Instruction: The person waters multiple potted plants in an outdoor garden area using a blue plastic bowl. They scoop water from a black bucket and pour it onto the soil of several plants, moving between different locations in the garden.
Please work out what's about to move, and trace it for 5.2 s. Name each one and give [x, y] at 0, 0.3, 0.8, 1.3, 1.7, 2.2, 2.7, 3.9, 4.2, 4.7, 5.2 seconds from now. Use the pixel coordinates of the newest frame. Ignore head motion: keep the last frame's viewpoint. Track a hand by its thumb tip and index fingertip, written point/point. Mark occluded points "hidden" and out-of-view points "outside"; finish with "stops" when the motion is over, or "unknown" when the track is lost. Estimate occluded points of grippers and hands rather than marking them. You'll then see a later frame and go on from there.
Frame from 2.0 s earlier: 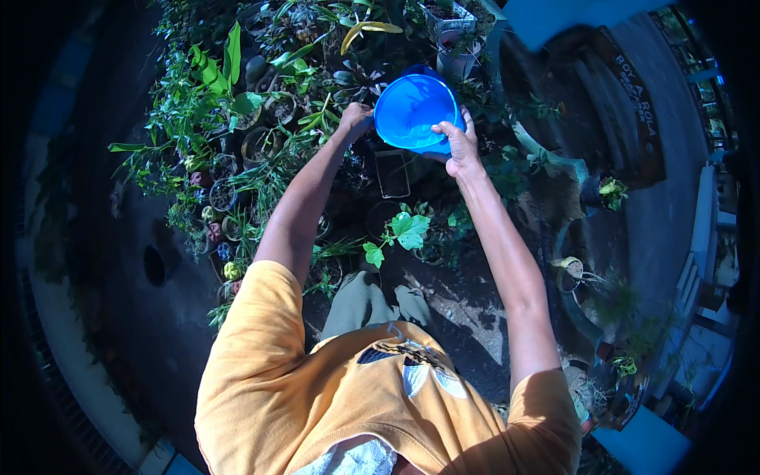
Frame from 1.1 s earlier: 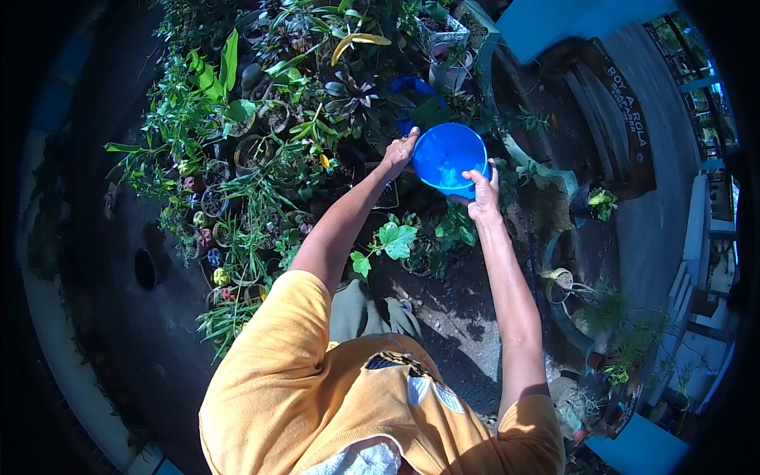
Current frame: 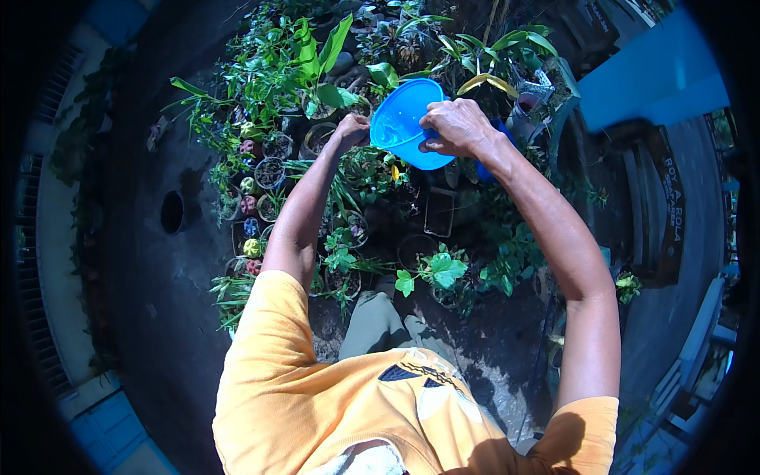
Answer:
blue plastic bowl: [411, 123] [404, 119] [399, 103] [360, 100] [352, 81] [406, 133] [356, 131] [391, 89] [390, 125] [347, 103] [389, 129]
left hand: [376, 125]/[372, 133] [372, 117]/[369, 114] [365, 116]/[365, 115] [329, 108]/[334, 101] [312, 95]/[316, 89] [302, 127]/[305, 122] [293, 155]/[295, 149] [317, 157]/[315, 157] [321, 163]/[321, 163] [315, 163]/[314, 165] [347, 123]/[354, 137]
right hand: [427, 149]/[433, 132] [417, 142]/[418, 124] [417, 127]/[418, 108] [365, 110]/[366, 94] [356, 96]/[364, 80] [414, 146]/[419, 128] [360, 139]/[367, 128] [390, 91]/[400, 81] [393, 123]/[400, 112] [339, 93]/[344, 84] [400, 150]/[408, 139]

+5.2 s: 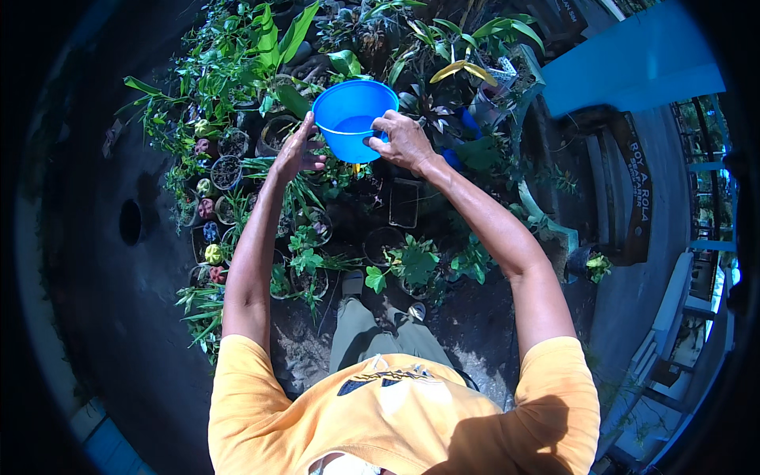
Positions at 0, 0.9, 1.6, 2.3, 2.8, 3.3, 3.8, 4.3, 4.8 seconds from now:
blue plastic bowl: [355, 120] [537, 208] [583, 265] [561, 273] [562, 272] [564, 273] [568, 276] [413, 323] [273, 417]
left hand: [309, 115]/[315, 130] [532, 213]/[508, 199] [529, 256]/[528, 245] [507, 254]/[508, 248] [497, 248]/[498, 244] [498, 254]/[498, 245] [503, 254]/[501, 244] [382, 331]/[372, 324] [260, 424]/[253, 416]
right hand: [368, 142]/[375, 130] [575, 222]/[539, 207] [593, 283]/[597, 255] [552, 289]/[578, 259] [550, 289]/[579, 256] [549, 291]/[582, 257] [547, 294]/[587, 268] [444, 356]/[448, 298] [287, 438]/[284, 394]

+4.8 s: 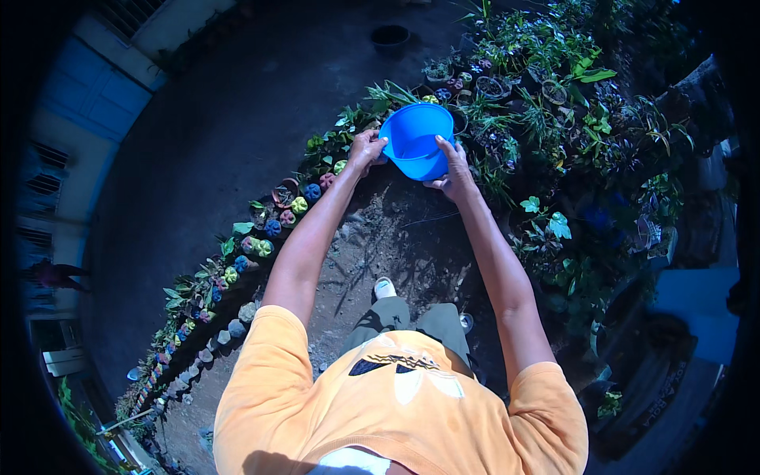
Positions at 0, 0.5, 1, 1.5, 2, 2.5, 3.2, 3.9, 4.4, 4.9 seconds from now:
blue plastic bowl: [418, 141] [383, 68] [397, 44] [397, 23] [378, 14] [386, 22] [393, 42] [386, 46] [392, 14] [394, 7]
left hand: [388, 137]/[385, 134] [324, 67]/[325, 71] [342, 21]/[341, 27] [348, 5]/[348, 7] outside [365, 10]/[365, 12] [377, 43]/[381, 40] [380, 35]/[382, 36] [386, 4]/[390, 7] outside/[398, 3]
right hand: [439, 138]/[452, 144] [401, 62]/[403, 76] [409, 39]/[407, 53] [403, 18]/[407, 29] [379, 8]/[393, 26] [385, 17]/[401, 31] [390, 47]/[389, 39] [385, 54]/[395, 59] [385, 20]/[390, 26] [378, 1]/[388, 19]

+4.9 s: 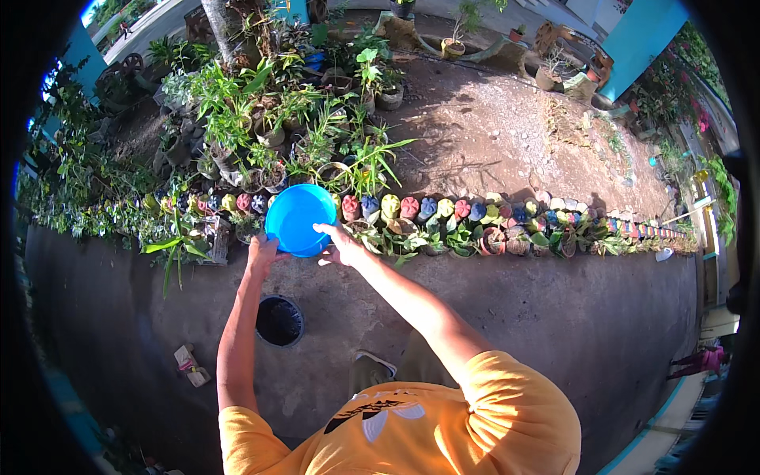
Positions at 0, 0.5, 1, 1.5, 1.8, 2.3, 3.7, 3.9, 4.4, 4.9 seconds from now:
blue plastic bowl: [300, 221] [479, 138] [557, 118] [562, 105] [549, 73] [515, 29] outside outside outside outside
left hand: [277, 241]/[280, 238] [461, 145]/[459, 145] [543, 112]/[539, 116] [552, 98]/[547, 101] [535, 53]/[532, 61] [486, 13]/[485, 13] outside outside outside outside
right hand: [315, 229]/[319, 224] [494, 152]/[487, 146] [568, 127]/[561, 128] [569, 115]/[568, 115] [556, 80]/[554, 83] [525, 34]/[521, 37] outside outside outside outside

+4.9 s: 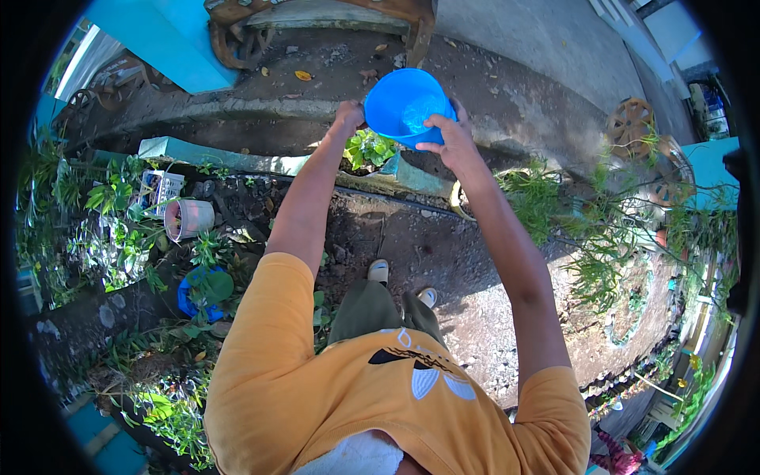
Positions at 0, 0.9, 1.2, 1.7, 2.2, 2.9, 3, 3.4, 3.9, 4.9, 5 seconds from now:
blue plastic bowl: [408, 109] [432, 123] [477, 189] [537, 272] [559, 254] [558, 229] [556, 232] [560, 232] [558, 249] [648, 285] [655, 281]
left hand: [364, 111]/[367, 113] [375, 105]/[368, 112] [435, 138]/[426, 143] [504, 204]/[493, 205] [527, 212]/[523, 205] [530, 193]/[530, 192] [531, 193]/[531, 192] [536, 188]/[534, 194] [535, 190]/[530, 193] [625, 252]/[625, 248] [632, 245]/[632, 241]
right hand: [427, 123]/[450, 100] [458, 148]/[468, 124] [501, 220]/[502, 186] [551, 293]/[557, 268] [571, 268]/[576, 258] [568, 238]/[571, 246] [567, 242]/[568, 249] [570, 240]/[575, 247] [568, 265]/[567, 254] [652, 298]/[652, 292] [659, 292]/[659, 286]

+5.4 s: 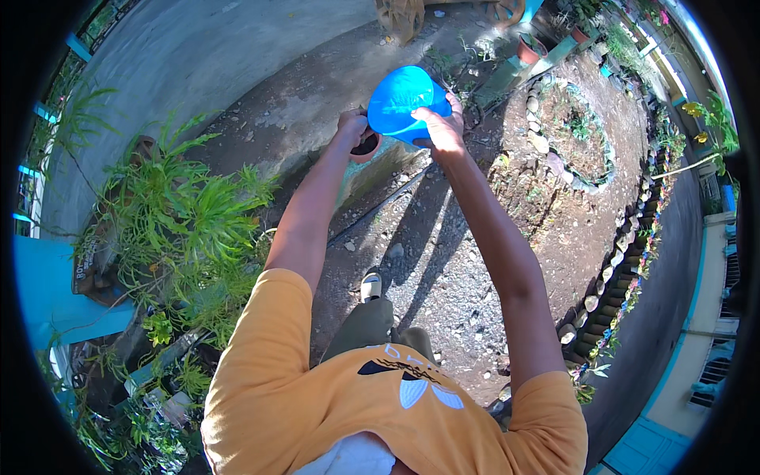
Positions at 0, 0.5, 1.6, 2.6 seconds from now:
blue plastic bowl: [408, 104] [393, 92] [569, 107] [578, 118]
left hand: [371, 117]/[373, 112] [357, 117]/[360, 114] [517, 107]/[517, 107] [541, 114]/[543, 114]
right hand: [411, 112]/[445, 94] [394, 99]/[425, 86] [579, 114]/[587, 111] [580, 119]/[594, 129]

